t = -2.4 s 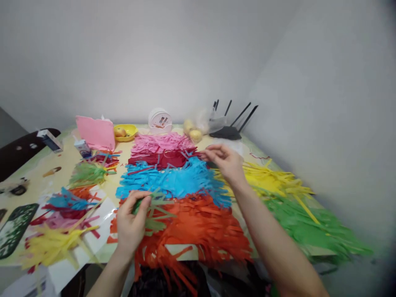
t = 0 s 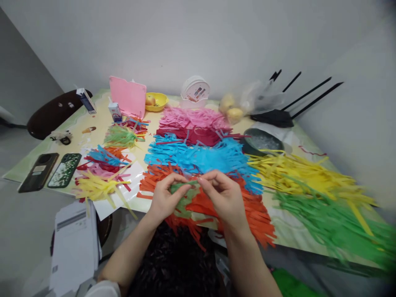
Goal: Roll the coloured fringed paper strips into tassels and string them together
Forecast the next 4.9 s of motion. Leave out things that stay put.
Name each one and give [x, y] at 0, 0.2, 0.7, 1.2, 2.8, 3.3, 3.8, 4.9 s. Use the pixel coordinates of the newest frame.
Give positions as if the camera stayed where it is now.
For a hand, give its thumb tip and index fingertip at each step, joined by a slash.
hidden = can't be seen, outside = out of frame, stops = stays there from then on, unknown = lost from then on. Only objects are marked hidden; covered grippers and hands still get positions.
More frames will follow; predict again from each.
green paper tassel: [185, 198] [179, 196] [90, 204] [106, 193] stops
left hand: [189, 186]/[187, 185] [185, 186]/[184, 187] [87, 199]/[93, 197] [78, 188]/[74, 180] unknown
right hand: [197, 179]/[198, 187] [199, 180]/[200, 186] [125, 204]/[121, 199] [117, 211]/[117, 196] [206, 223]/[197, 210] unknown

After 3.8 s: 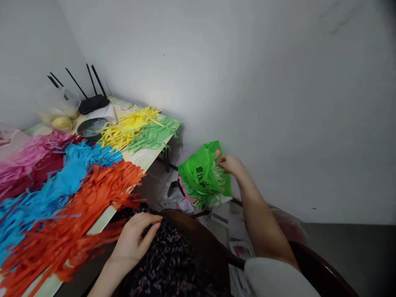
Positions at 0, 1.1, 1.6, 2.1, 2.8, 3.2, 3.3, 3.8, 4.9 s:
white string: [218, 172] [201, 152] [91, 196] [72, 203] outside outside outside [72, 266] [84, 226]
left hand: [157, 223]/[163, 221] [192, 159]/[190, 144] outside outside unknown
right hand: [215, 162]/[217, 163] [188, 119]/[196, 130] [205, 144]/[209, 151] unknown

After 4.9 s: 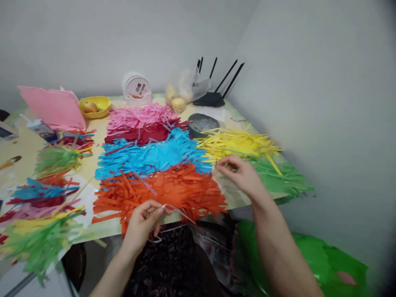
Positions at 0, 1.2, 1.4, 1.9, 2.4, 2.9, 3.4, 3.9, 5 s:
green paper tassel: [40, 243] [40, 243] [40, 243] [40, 243] [40, 243] [40, 243] outside [18, 237] [99, 203]
bunch of multicoloured paper tassels: [42, 203] [42, 203] [42, 203] [42, 203] [42, 203] [42, 203] [10, 215] [5, 212] [114, 170]
white string: [173, 210] [140, 227] [155, 215] [154, 216] [131, 238] [107, 237] [110, 222] [104, 224] [140, 212]
thin metal needle: hidden [140, 208] [142, 206] [143, 207] [128, 219] [77, 200] [74, 195] [70, 195] [139, 158]
left hand: [166, 207]/[165, 213] [137, 212]/[139, 218] [137, 214]/[137, 223] [135, 215]/[136, 222] [128, 221]/[129, 227] [74, 225]/[76, 206] [65, 211]/[72, 192] [57, 197]/[65, 192] [130, 157]/[133, 155]
right hand: [215, 167]/[213, 169] [144, 201]/[140, 204] [147, 197]/[142, 202] [148, 198]/[147, 205] [128, 218]/[131, 223] [79, 202]/[79, 201] [78, 197]/[72, 194] [75, 193]/[74, 194] [142, 160]/[142, 163]

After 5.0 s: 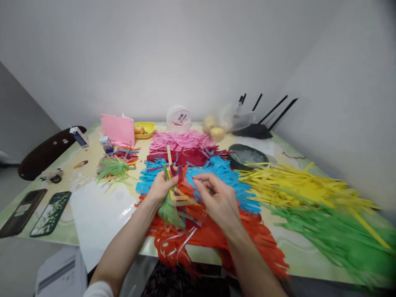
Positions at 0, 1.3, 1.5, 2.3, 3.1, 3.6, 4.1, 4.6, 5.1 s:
white string: [189, 233] [184, 221] [181, 230] [187, 227] [186, 232] [195, 231] [197, 228] [198, 228] [201, 224]
thin metal needle: [191, 178] [186, 178] [186, 178] [182, 179] [182, 175] [182, 172] [181, 173] [182, 174] hidden
left hand: [184, 176]/[181, 174] [176, 172]/[171, 172] [177, 173]/[173, 170] [181, 177]/[177, 175] [187, 183]/[185, 185] [175, 170]/[171, 173] [178, 173]/[172, 170] [178, 174]/[174, 172] [180, 177]/[174, 180]
right hand: [195, 181]/[193, 184] [238, 170]/[239, 169] [191, 181]/[188, 181] [186, 180]/[184, 185] [198, 171]/[201, 172] [188, 176]/[184, 178] [185, 177]/[181, 179] [186, 177]/[182, 180] [184, 177]/[185, 168]

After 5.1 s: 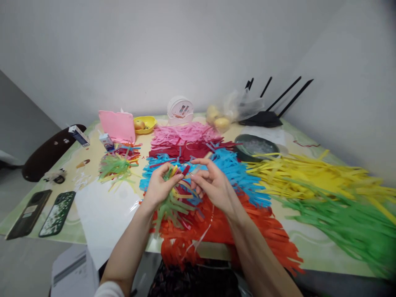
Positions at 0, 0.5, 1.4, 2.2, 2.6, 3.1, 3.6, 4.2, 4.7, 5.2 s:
bunch of multicoloured paper tassels: [182, 187] [185, 194] [186, 193] [183, 193] [180, 189] [181, 192] [186, 197] [187, 194] [183, 193] [183, 191]
white string: [209, 224] [213, 221] [213, 221] [207, 230] [208, 232] [208, 232] [209, 231] [213, 170] [204, 232] [204, 229]
thin metal needle: hidden hidden hidden [186, 166] [186, 173] [184, 174] hidden hidden hidden [182, 163]
left hand: [184, 174]/[177, 178] [190, 180]/[186, 180] [190, 179]/[191, 180] [188, 178]/[182, 171] [178, 168]/[175, 168] [181, 170]/[179, 171] [191, 182]/[189, 183] [188, 177]/[187, 180] [184, 182]/[182, 174] [174, 169]/[174, 164]
right hand: [189, 175]/[189, 165] [194, 179]/[188, 174] [193, 182]/[189, 173] [191, 171]/[188, 169] [191, 177]/[188, 178] [187, 177]/[187, 182] [187, 177]/[187, 178] [264, 148]/[264, 154] [175, 173]/[174, 172] [183, 168]/[184, 170]

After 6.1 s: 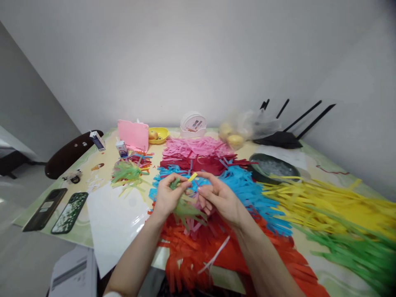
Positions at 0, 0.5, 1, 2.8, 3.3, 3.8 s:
green paper tassel: [184, 208] [187, 214] [189, 200] [195, 211] [175, 214] [175, 214]
bunch of multicoloured paper tassels: [196, 210] [203, 207] [199, 215] [201, 221] [196, 215] [196, 215]
white string: [220, 249] [218, 251] [219, 256] [267, 190] [238, 217] [217, 216]
thin metal needle: hidden hidden hidden outside [282, 185] [226, 187]
left hand: [191, 183]/[188, 184] [200, 189]/[200, 193] [197, 193]/[196, 186] [196, 207]/[201, 205] [169, 182]/[172, 180] [144, 169]/[147, 164]
right hand: [196, 187]/[193, 177] [227, 170]/[228, 172] [199, 182]/[200, 185] [376, 166]/[355, 169] [294, 185]/[290, 186] [224, 192]/[224, 194]

